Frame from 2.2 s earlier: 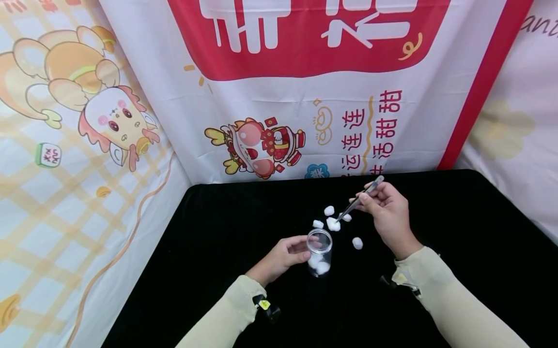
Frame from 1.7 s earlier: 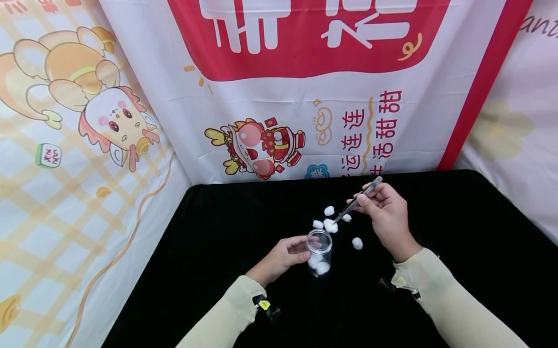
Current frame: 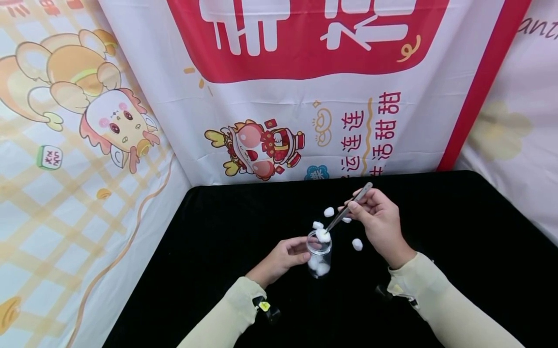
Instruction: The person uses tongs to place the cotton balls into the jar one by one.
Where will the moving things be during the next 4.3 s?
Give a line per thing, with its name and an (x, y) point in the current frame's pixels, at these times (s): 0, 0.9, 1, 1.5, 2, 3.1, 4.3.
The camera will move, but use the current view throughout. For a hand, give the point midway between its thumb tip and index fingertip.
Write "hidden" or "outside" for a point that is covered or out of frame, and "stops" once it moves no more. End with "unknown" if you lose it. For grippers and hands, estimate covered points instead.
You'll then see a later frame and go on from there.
metal tweezers: (349, 207) (346, 210) (346, 210) (344, 213) (343, 215) (343, 215) (366, 199)
white cotton ball: (323, 236) (322, 238) (323, 238) (322, 242) (321, 244) (323, 260) hidden
right hand: (347, 200) (344, 202) (343, 203) (340, 206) (339, 208) (339, 208) (361, 193)

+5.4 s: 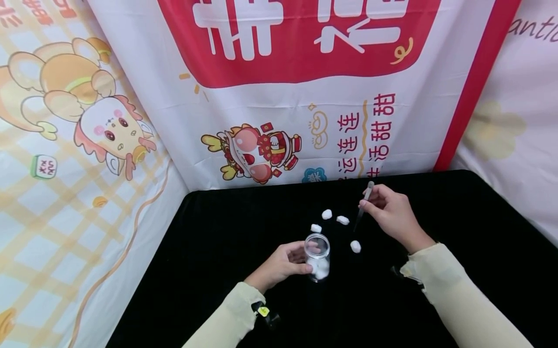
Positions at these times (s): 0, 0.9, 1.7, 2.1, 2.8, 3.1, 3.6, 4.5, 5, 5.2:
metal tweezers: (364, 205) (360, 211) (356, 218) (355, 221) (356, 222) (356, 221) (358, 218) (361, 211) (364, 209) (364, 207)
right hand: (357, 199) (354, 206) (351, 212) (349, 215) (347, 215) (348, 214) (350, 210) (355, 204) (357, 199) (359, 198)

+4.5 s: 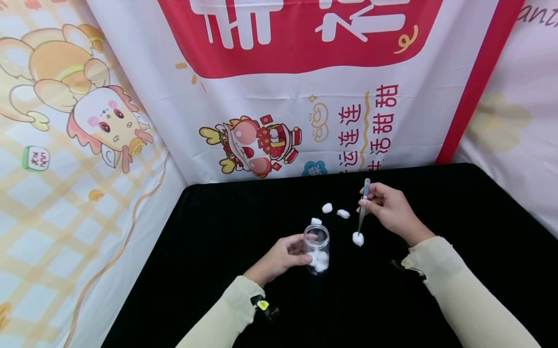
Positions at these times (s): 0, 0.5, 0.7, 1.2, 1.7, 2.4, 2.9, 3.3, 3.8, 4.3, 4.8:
metal tweezers: (363, 206) (366, 203) (366, 201) (368, 198) (368, 196) (367, 196) (366, 196) (363, 196) (363, 195) (361, 195) (356, 196)
white cotton ball: (358, 239) (359, 235) (359, 233) (358, 231) (355, 228) (349, 227) (349, 227) (344, 228) (341, 227) (334, 225) (328, 226)
right hand: (356, 198) (359, 194) (360, 192) (362, 190) (364, 187) (362, 187) (362, 187) (359, 188) (359, 187) (358, 186) (354, 189)

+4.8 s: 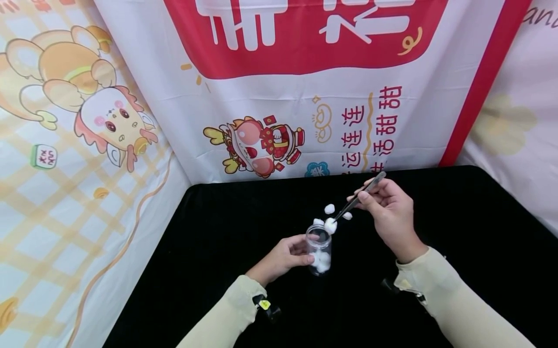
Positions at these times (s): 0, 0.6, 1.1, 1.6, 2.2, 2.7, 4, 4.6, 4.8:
metal tweezers: (358, 197) (348, 204) (344, 207) (342, 210) (342, 210) (343, 209) (358, 187) stops
white cotton ball: (330, 226) (322, 234) (320, 236) (320, 238) (321, 239) (319, 251) hidden hidden hidden
right hand: (356, 190) (347, 197) (341, 202) (339, 204) (338, 204) (339, 203) (355, 182) stops

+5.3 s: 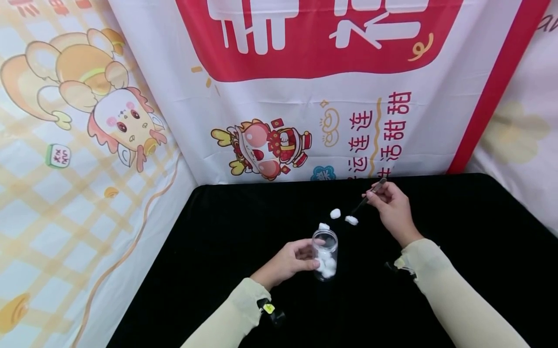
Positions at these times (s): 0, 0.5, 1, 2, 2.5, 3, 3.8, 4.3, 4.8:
metal tweezers: (370, 194) (372, 196) (371, 198) (368, 205) (371, 204) (369, 202) (363, 208) (365, 206) (367, 202)
right hand: (365, 189) (371, 186) (370, 190) (365, 198) (368, 197) (368, 194) (361, 201) (363, 199) (366, 194)

